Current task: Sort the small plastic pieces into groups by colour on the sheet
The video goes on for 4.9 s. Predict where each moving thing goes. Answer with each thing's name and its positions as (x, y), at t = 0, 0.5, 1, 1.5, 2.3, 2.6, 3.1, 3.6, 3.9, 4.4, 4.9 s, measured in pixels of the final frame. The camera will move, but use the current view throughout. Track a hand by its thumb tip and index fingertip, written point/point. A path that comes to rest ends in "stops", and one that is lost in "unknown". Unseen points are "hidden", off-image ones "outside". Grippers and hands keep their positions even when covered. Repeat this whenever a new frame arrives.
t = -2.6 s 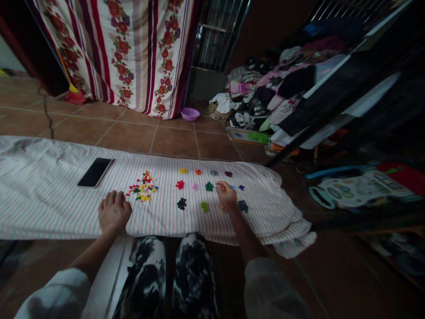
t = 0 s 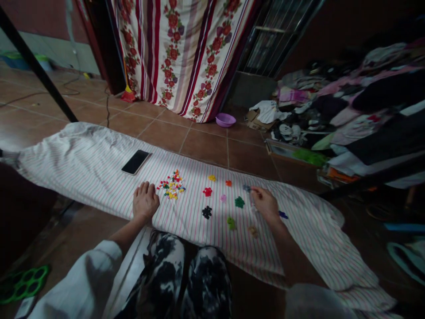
small tan plastic piece: hidden hidden hidden hidden (170, 183) (175, 180) (187, 199) (253, 227) (255, 233) (254, 232) hidden
right hand: (253, 193)/(250, 190) (180, 191)/(176, 190) (177, 188)/(173, 189) (173, 186)/(172, 187) (171, 185)/(170, 186) (173, 182)/(173, 184) (186, 199)/(186, 200) (257, 228)/(253, 224) (259, 234)/(256, 230) (261, 237)/(256, 228) (261, 234)/(257, 227)

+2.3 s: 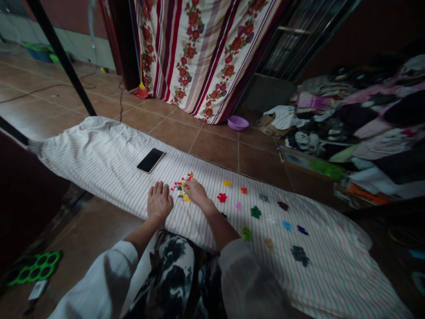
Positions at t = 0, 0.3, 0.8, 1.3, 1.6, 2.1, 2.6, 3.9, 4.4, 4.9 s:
small tan plastic piece: (184, 185) (189, 183) (202, 204) (271, 241) (271, 247) (270, 245) hidden hidden hidden hidden
right hand: (185, 188)/(183, 188) (188, 184)/(187, 186) (202, 204)/(201, 204) (276, 243)/(271, 238) (277, 249)/(272, 244) (278, 253)/(272, 242) (279, 250)/(274, 240) (185, 187)/(179, 186) (187, 186)/(185, 186) (194, 191)/(193, 188)

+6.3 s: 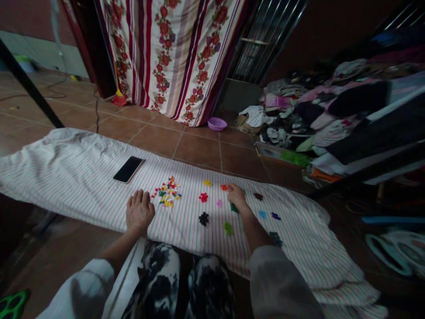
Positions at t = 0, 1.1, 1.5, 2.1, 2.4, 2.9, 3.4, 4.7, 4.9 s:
small orange plastic piece: hidden hidden hidden (164, 187) (182, 186) (216, 187) (231, 186) (223, 186) hidden

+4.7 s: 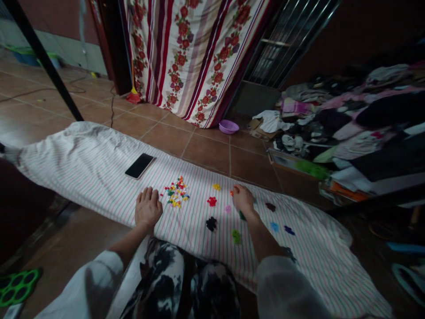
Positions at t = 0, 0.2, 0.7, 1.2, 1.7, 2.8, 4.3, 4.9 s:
small orange plastic piece: hidden hidden hidden (185, 181) (188, 181) (185, 183) (233, 190) hidden
right hand: (236, 190)/(232, 187) (223, 185)/(218, 182) (186, 180)/(178, 176) (188, 182)/(183, 182) (190, 182)/(186, 181) (187, 185)/(184, 185) (236, 191)/(229, 190) (226, 185)/(220, 184)

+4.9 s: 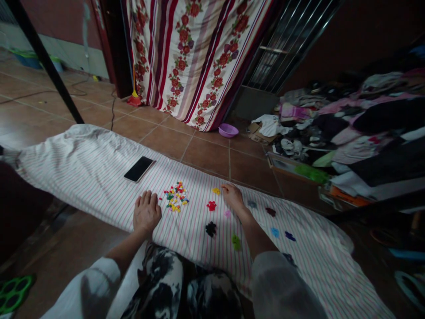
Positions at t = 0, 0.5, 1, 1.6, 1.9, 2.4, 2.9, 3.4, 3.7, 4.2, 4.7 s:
small orange plastic piece: hidden hidden (179, 186) (178, 185) (179, 186) (216, 191) (237, 194) (235, 195) hidden hidden hidden
right hand: (226, 189)/(220, 188) (192, 189)/(186, 189) (180, 188)/(176, 188) (179, 188)/(177, 187) (180, 190)/(179, 189) (215, 193)/(213, 191) (238, 194)/(234, 194) (237, 195)/(232, 195) (235, 192)/(230, 191) (187, 192)/(183, 192) (177, 191)/(176, 191)

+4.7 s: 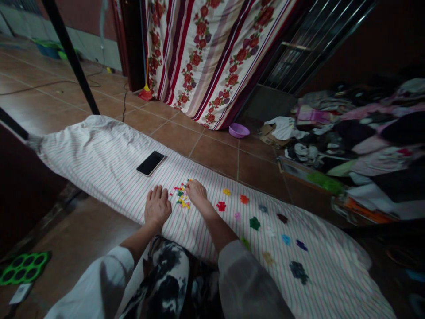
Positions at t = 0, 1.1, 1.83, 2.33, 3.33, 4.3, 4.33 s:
small dark brown plastic piece: (187, 185) (203, 189) (287, 219) hidden hidden hidden hidden
right hand: (187, 188)/(186, 188) (203, 191)/(200, 189) (290, 223)/(287, 219) unknown

